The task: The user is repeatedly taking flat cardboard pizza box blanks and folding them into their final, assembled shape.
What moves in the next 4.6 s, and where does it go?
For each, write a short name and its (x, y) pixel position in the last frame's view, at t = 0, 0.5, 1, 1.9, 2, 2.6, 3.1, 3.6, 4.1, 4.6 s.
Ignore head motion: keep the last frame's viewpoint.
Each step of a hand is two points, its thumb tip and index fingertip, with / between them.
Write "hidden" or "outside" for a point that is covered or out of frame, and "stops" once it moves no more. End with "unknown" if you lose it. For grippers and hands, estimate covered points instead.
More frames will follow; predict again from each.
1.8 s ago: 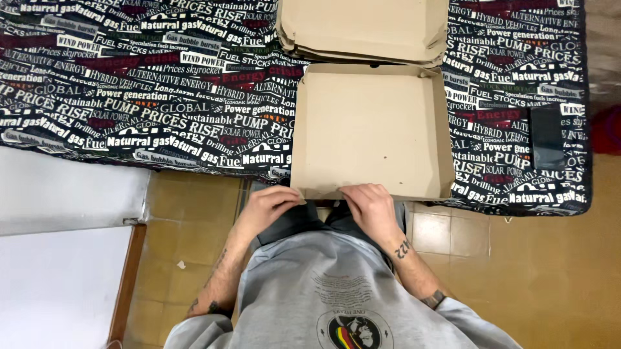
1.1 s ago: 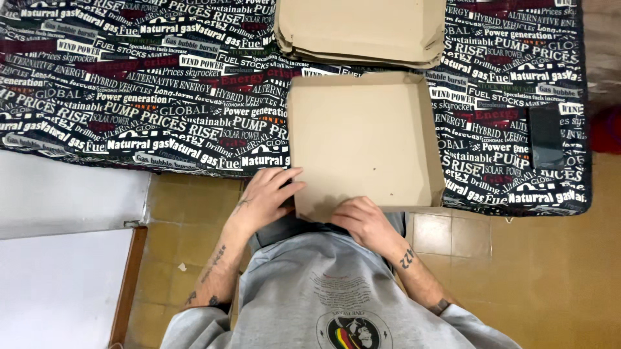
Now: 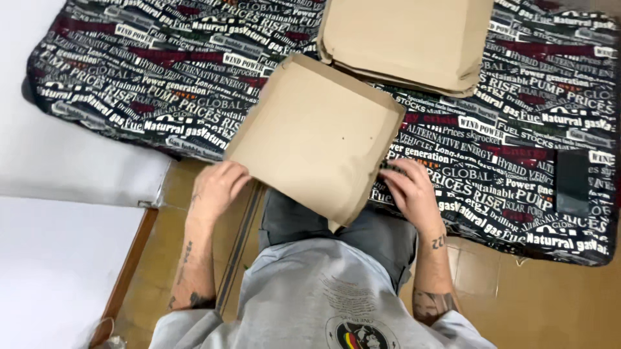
brown cardboard pizza box lid: (316, 138) (223, 97) (198, 85) stops
brown cardboard pizza box base: (405, 35) (405, 35) (405, 35) (431, 11) (431, 11) (405, 121) (400, 123) (376, 166) (397, 154) (405, 155)
left hand: (250, 182)/(246, 180) (165, 142)/(160, 140) (169, 101)/(176, 81) (410, 61)/(422, 60) (410, 68)/(419, 70) (322, 180)/(335, 170) (348, 198)/(339, 195) (286, 197)/(292, 179) (316, 217)/(316, 207) (337, 218)/(340, 212)
right hand: (386, 185)/(379, 180) (425, 192)/(430, 179) (432, 194)/(441, 177) (433, 192)/(448, 175) (433, 193)/(447, 176) (380, 196)/(379, 192) (370, 201)/(369, 198) (412, 236)/(409, 244) (356, 224)/(356, 217) (363, 223)/(359, 219)

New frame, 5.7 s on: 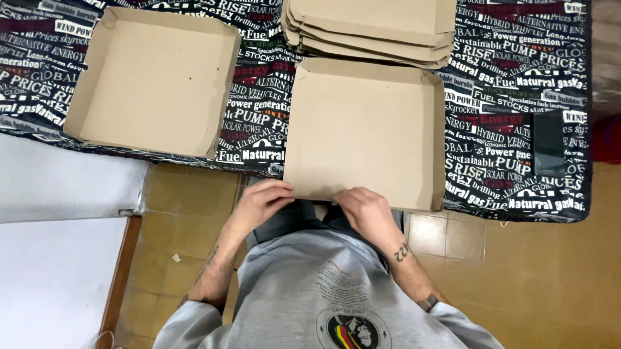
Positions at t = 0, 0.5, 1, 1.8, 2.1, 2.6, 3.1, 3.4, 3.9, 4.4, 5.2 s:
brown cardboard pizza box lid: (155, 83) (155, 83) (155, 83) (155, 83) (155, 83) (155, 83) (150, 82) (161, 65) (358, 88) (368, 121) (353, 122)
brown cardboard pizza box base: (366, 134) (371, 131) (373, 131) (347, 139) (352, 130) (356, 128) (344, 134) (348, 133) (350, 202) (284, 119) hidden
left hand: (293, 197)/(294, 197) (312, 200)/(311, 196) (311, 196)/(311, 195) (265, 186)/(265, 174) (267, 207)/(275, 180) (290, 190)/(288, 187) (230, 136)/(207, 126) (208, 130)/(196, 139) (218, 154)/(230, 136) (311, 177)/(288, 154) (267, 168)/(253, 146)
right hand: (339, 207)/(334, 201) (342, 206)/(337, 204) (342, 203)/(337, 201) (417, 198)/(413, 203) (340, 209)/(337, 194) (348, 203)/(339, 200) (335, 208)/(329, 206) (343, 205)/(342, 194) (433, 199)/(443, 163) (435, 194)/(432, 184) (404, 212)/(418, 195)

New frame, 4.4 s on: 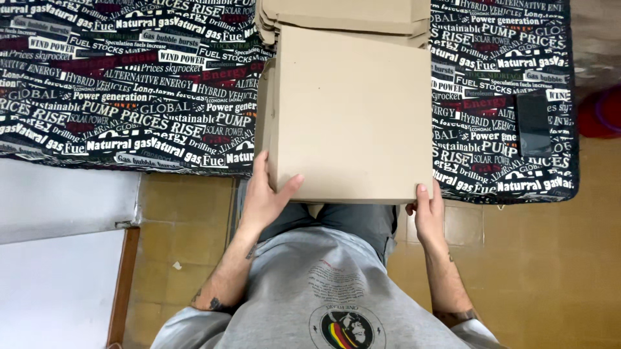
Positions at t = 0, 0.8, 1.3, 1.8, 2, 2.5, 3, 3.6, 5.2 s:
brown cardboard pizza box lid: (353, 116) (339, 119) (332, 124) (333, 126) (334, 125) (334, 120) (340, 119) (335, 140) (92, 40)
left hand: (299, 177)/(275, 156) (255, 172)/(239, 151) (250, 172)/(236, 156) (260, 152)/(243, 136) (274, 89)/(264, 86) (283, 40)/(274, 59) (276, 42)/(270, 58) (269, 78)/(257, 75) (162, 111)/(140, 91)
right hand: (427, 185)/(423, 175) (396, 205)/(410, 187) (386, 202)/(402, 186) (393, 175)/(409, 159) (400, 112)/(407, 110) (408, 55)/(408, 77) (413, 50)/(412, 63) (401, 68)/(396, 70) (377, 161)/(382, 148)

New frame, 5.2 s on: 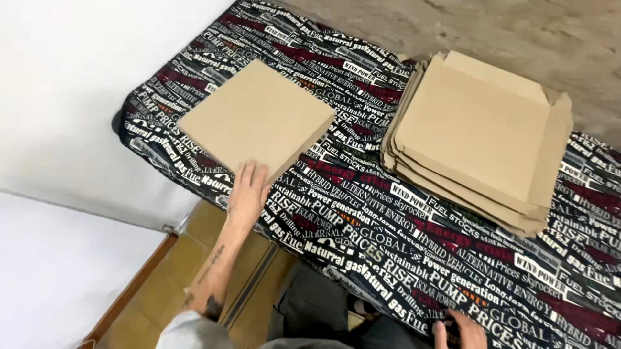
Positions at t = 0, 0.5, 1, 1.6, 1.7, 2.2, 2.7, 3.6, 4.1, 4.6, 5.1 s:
brown cardboard pizza box lid: (257, 121) (246, 27) (258, 37) stops
brown cardboard pizza box blank: (483, 134) (483, 134) (483, 134) (487, 127) (490, 130) (447, 239) (427, 263) (450, 301) (422, 316) (385, 320) (424, 309)
left hand: (270, 183)/(264, 163) (261, 70)/(259, 66) (367, 91)/(360, 76) (469, 169)/(481, 179) (478, 172)/(483, 182) (362, 245)/(368, 246) (387, 328)/(377, 323) (359, 327)/(359, 325) (312, 298)/(337, 301) (297, 280)/(312, 273) (315, 311)/(320, 307)

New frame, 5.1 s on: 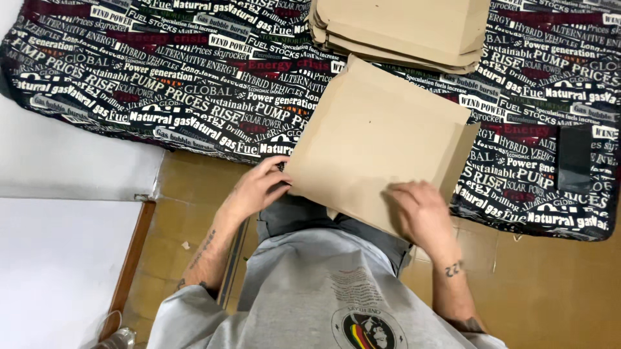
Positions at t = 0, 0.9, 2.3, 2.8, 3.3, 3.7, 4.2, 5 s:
brown cardboard pizza box blank: (380, 147) (354, 155) (373, 131) (211, 88) (154, 58) (149, 66) stops
brown cardboard pizza box blank: (401, 23) (401, 23) (401, 23) (401, 23) (401, 23) outside outside (354, 89)
left hand: (288, 187)/(291, 181) (271, 176)/(276, 169) (296, 186)/(292, 181) (142, 146)/(136, 142) (122, 72)/(114, 54) (384, 58)/(379, 38) (376, 43)/(383, 41) (301, 168)/(310, 157)
right hand: (397, 207)/(393, 201) (405, 221)/(394, 225) (352, 207)/(348, 197) (394, 179)/(395, 165) (421, 165)/(426, 152) (428, 158)/(431, 150) (429, 159)/(435, 152) (374, 163)/(371, 161)

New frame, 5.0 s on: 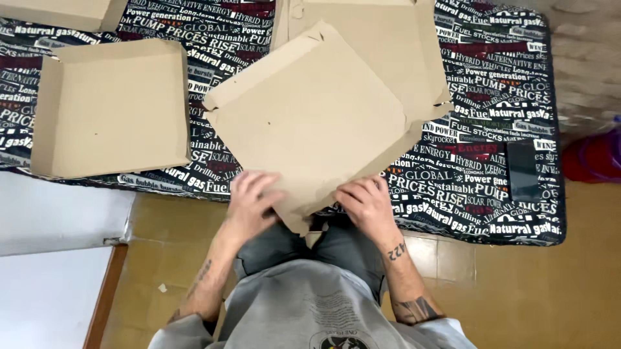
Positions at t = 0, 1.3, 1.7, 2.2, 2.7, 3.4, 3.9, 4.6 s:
brown cardboard pizza box blank: (310, 126) (298, 202) (307, 175) (306, 166) (306, 162) (283, 187) (317, 157) (335, 157)
stack of flat cardboard blanks: (378, 53) (338, 36) (309, 79) stops
left hand: (269, 201)/(276, 190) (220, 269)/(241, 266) (261, 250)/(264, 241) (265, 256)/(266, 242) (279, 245)/(269, 244) (206, 215)/(225, 192) (260, 224)/(257, 223) (286, 231)/(281, 224)
right hand: (335, 193)/(333, 192) (325, 91)/(345, 47) (318, 127)/(313, 96) (308, 238)/(306, 238) (306, 239)/(304, 238) (311, 278)/(306, 277) (352, 221)/(349, 208) (312, 231)/(308, 229)

